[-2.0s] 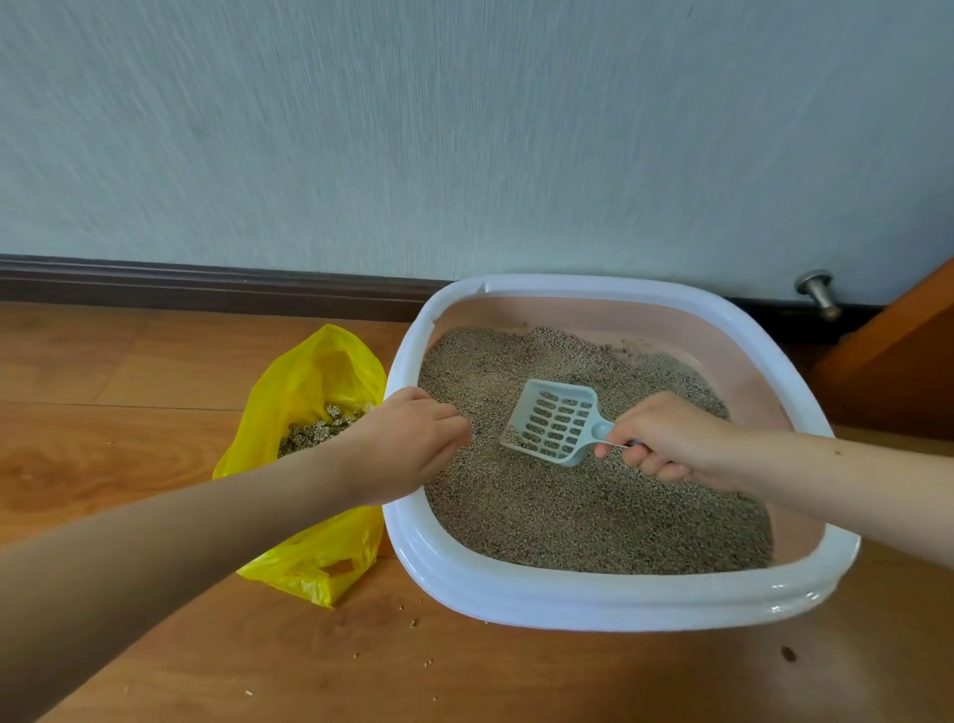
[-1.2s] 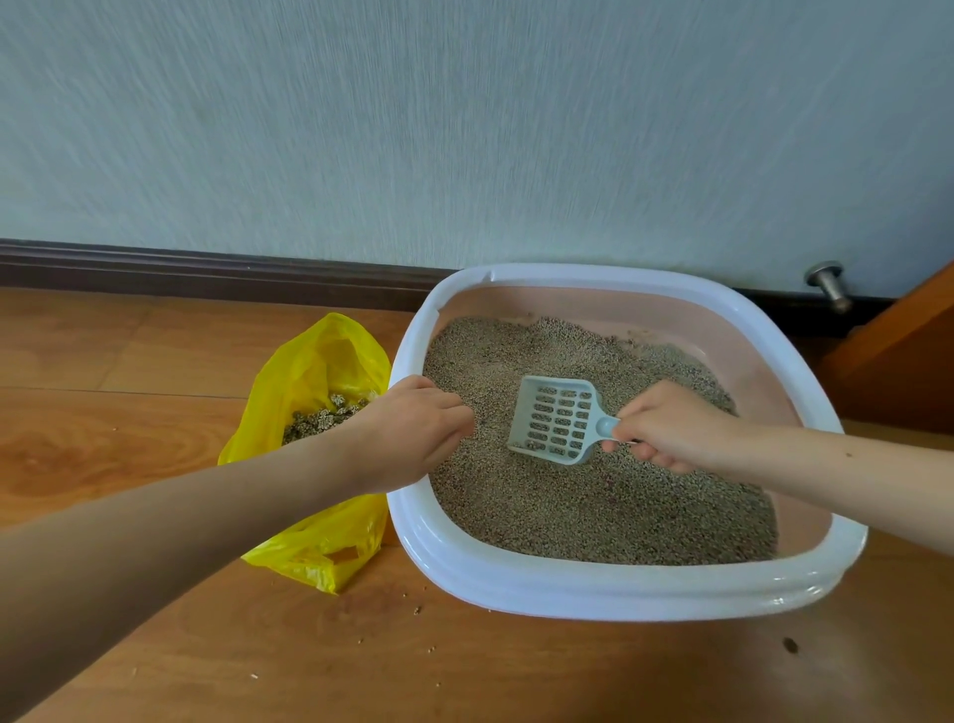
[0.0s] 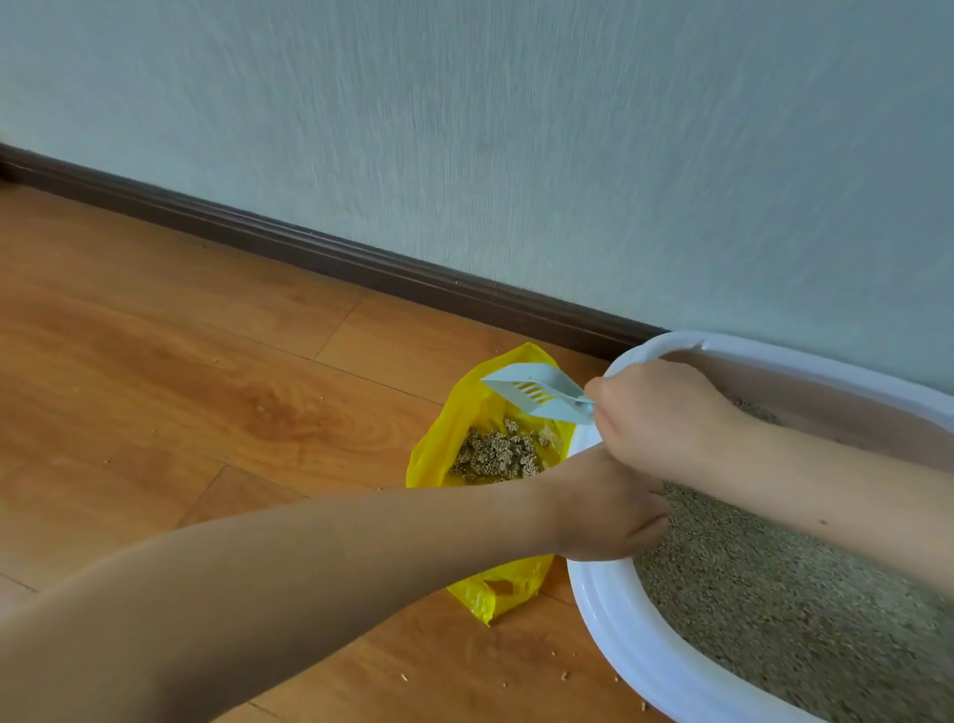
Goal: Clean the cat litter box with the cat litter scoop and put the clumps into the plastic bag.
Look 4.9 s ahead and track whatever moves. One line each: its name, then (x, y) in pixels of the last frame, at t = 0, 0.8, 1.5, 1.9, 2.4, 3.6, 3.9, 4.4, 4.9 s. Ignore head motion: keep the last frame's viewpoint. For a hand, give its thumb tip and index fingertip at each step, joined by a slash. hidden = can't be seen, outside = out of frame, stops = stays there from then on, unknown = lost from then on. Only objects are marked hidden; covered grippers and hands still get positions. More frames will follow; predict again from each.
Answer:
light blue slotted litter scoop: (546, 394) (695, 458) outside (944, 578) outside outside (875, 466) outside outside
left hand: (666, 509)/(623, 518) (654, 525)/(632, 512) (783, 506)/(771, 500) (789, 520)/(784, 515) outside outside outside outside outside
right hand: (605, 392)/(613, 407) (722, 449)/(741, 471) outside outside outside outside (951, 513)/(948, 533) outside outside

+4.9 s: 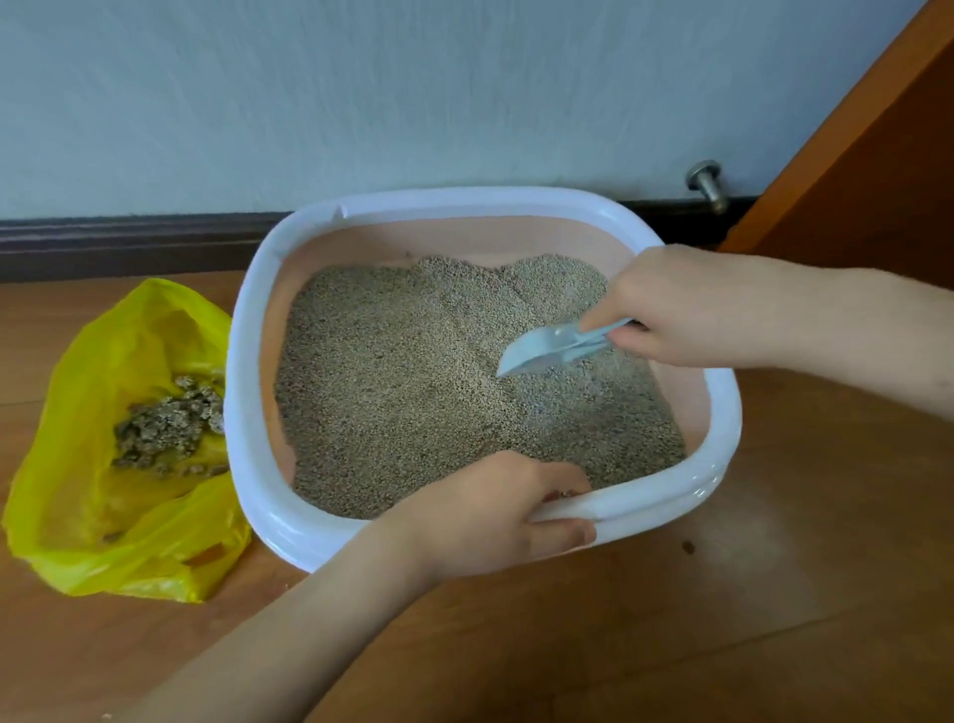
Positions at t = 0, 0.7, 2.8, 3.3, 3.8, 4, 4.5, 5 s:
light blue slotted litter scoop: (555, 347) (506, 371) hidden hidden (395, 343) (446, 343) (631, 367) (648, 360)
left hand: (593, 528)/(579, 513) (593, 525)/(583, 510) (593, 523)/(573, 515) (593, 523)/(573, 513) (593, 526)/(571, 516) (593, 520)/(577, 509) (536, 381)/(543, 380) (650, 419)/(617, 317)
right hand: (605, 320)/(609, 334) (549, 372)/(507, 371) unknown

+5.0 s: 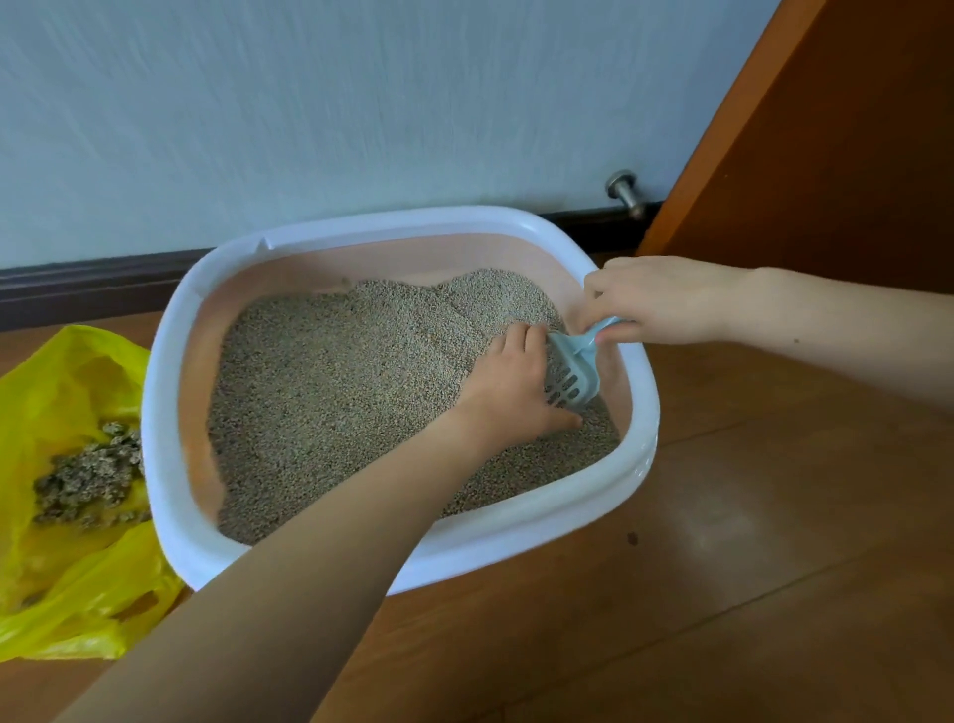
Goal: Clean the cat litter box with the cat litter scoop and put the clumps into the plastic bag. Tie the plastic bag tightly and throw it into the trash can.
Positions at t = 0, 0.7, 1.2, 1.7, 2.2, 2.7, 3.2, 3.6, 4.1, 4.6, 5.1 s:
light blue slotted litter scoop: (574, 362) (566, 361) (554, 368) stops
yellow plastic bag: (75, 495) (75, 495) (75, 495) (75, 495) (59, 513) outside outside outside hidden hidden hidden
left hand: (580, 419)/(542, 324) (575, 401)/(537, 310) (338, 334)/(349, 265) outside (14, 607)/(57, 566) outside outside outside unknown
right hand: (586, 336)/(568, 328) (577, 339)/(571, 334) (438, 267)/(419, 233) (53, 291)/(27, 277) (102, 365)/(83, 336) outside outside outside unknown

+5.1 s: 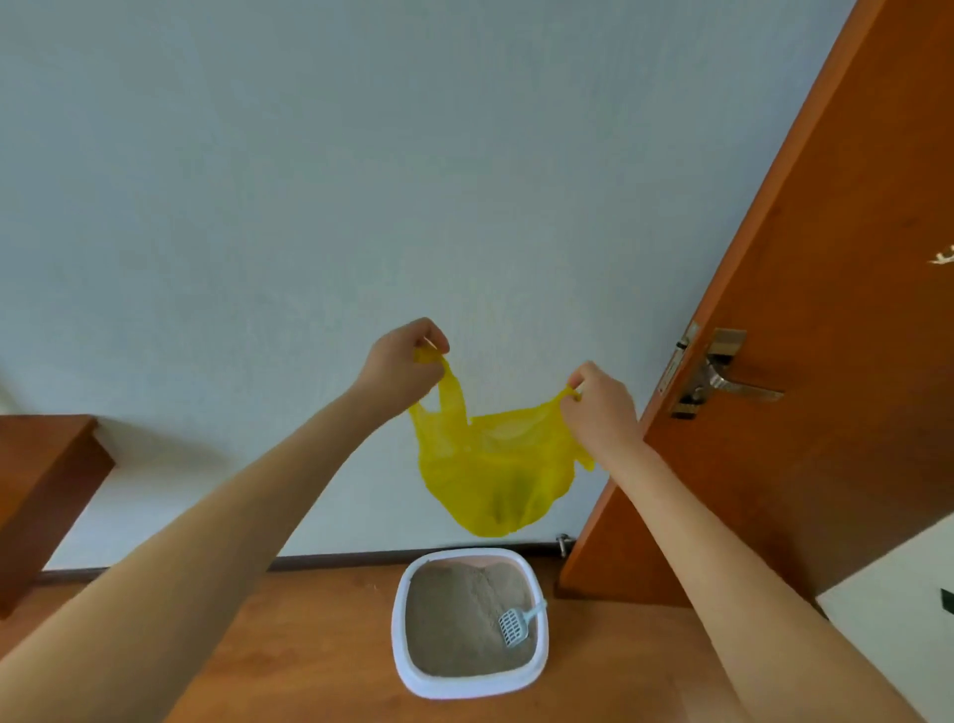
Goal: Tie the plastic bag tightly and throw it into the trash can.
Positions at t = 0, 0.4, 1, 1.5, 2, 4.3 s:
yellow plastic bag: (495, 465) (471, 473) (444, 491) (443, 490) (451, 492) (426, 495)
left hand: (430, 368)/(446, 355) (488, 406)/(487, 393) (468, 413)/(452, 420) (474, 435)/(458, 398) (479, 369)/(489, 349) (410, 448)/(418, 454)
right hand: (577, 400)/(569, 393) (514, 407)/(512, 404) (477, 439)/(482, 442) (449, 383)/(448, 371) (423, 445)/(435, 453) (433, 435)/(424, 434)

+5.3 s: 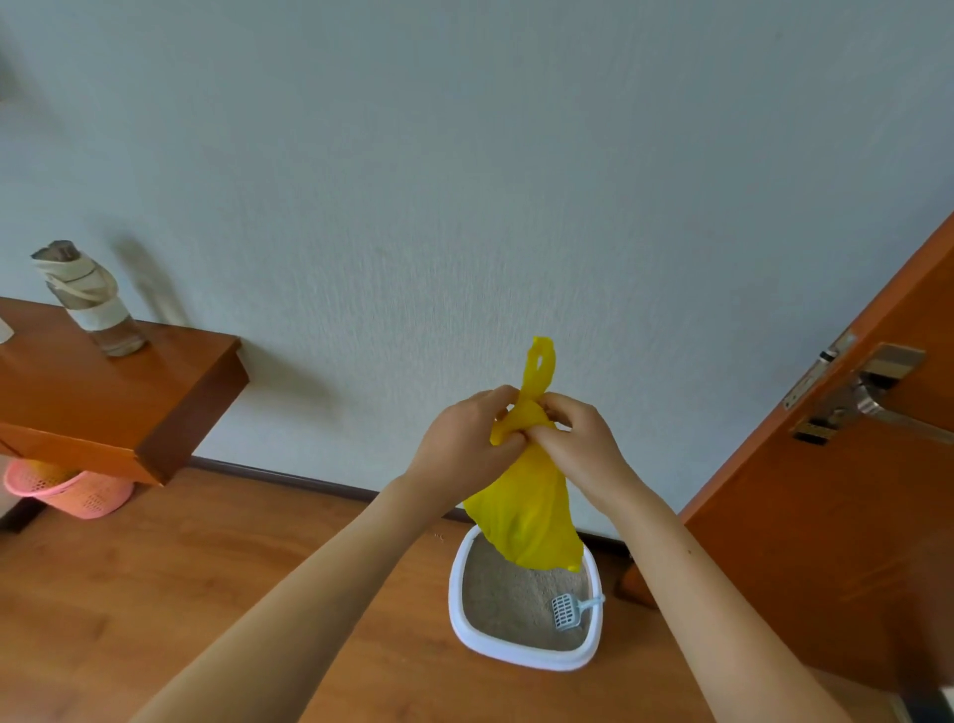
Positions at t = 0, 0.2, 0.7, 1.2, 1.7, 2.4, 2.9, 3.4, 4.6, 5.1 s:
yellow plastic bag: (526, 495) (519, 489) (523, 476) (501, 470) (510, 465) (521, 428) (514, 445) (550, 438) (521, 466) (459, 468)
left hand: (521, 428)/(523, 412) (516, 419)/(510, 418) (515, 420)/(507, 422) (509, 414)/(522, 406) (517, 372)/(527, 390) (461, 363)/(483, 382) (527, 364)/(512, 384) (556, 390)/(523, 348) (530, 423)/(534, 426) (476, 408)/(489, 407)
right hand: (519, 416)/(513, 419) (523, 416)/(520, 424) (540, 421)/(526, 378) (537, 394)/(535, 394) (561, 385)/(542, 380) (603, 393)/(578, 396) (554, 367)/(527, 377) (565, 323)/(539, 327) (579, 299)/(548, 299) (453, 408)/(459, 379)

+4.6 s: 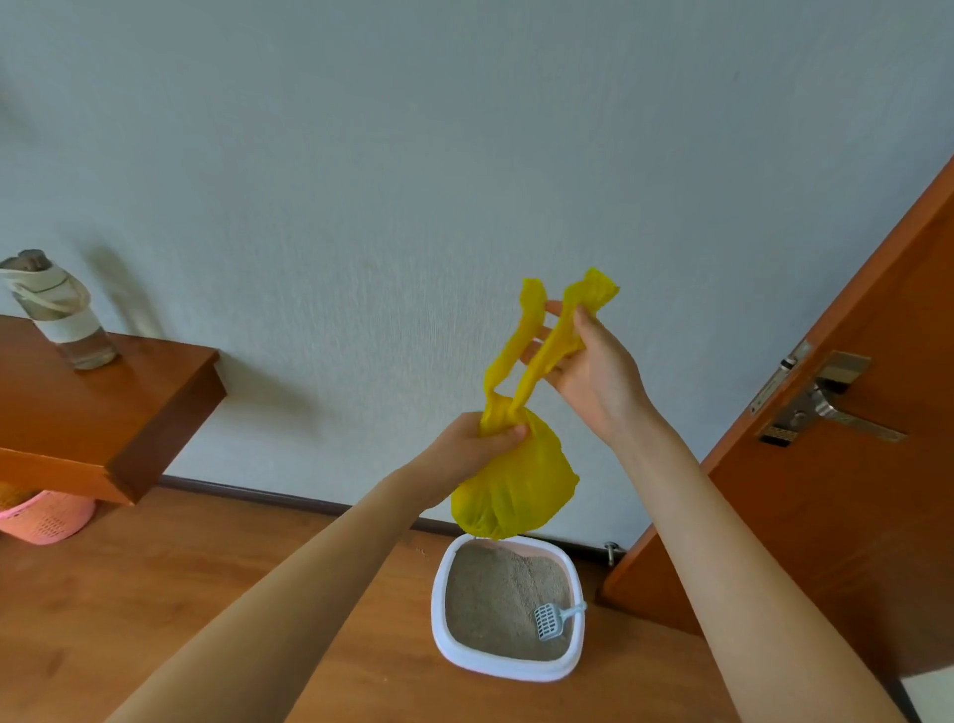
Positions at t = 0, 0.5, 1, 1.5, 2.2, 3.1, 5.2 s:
yellow plastic bag: (514, 468) (455, 472) (418, 449) (347, 503) outside outside outside
left hand: (522, 428)/(525, 430) (470, 413)/(483, 412) (400, 393)/(409, 388) (300, 462)/(306, 449) outside outside unknown
right hand: (567, 310)/(538, 309) (449, 413)/(453, 386) (431, 404)/(420, 396) (358, 432)/(341, 440) outside outside outside

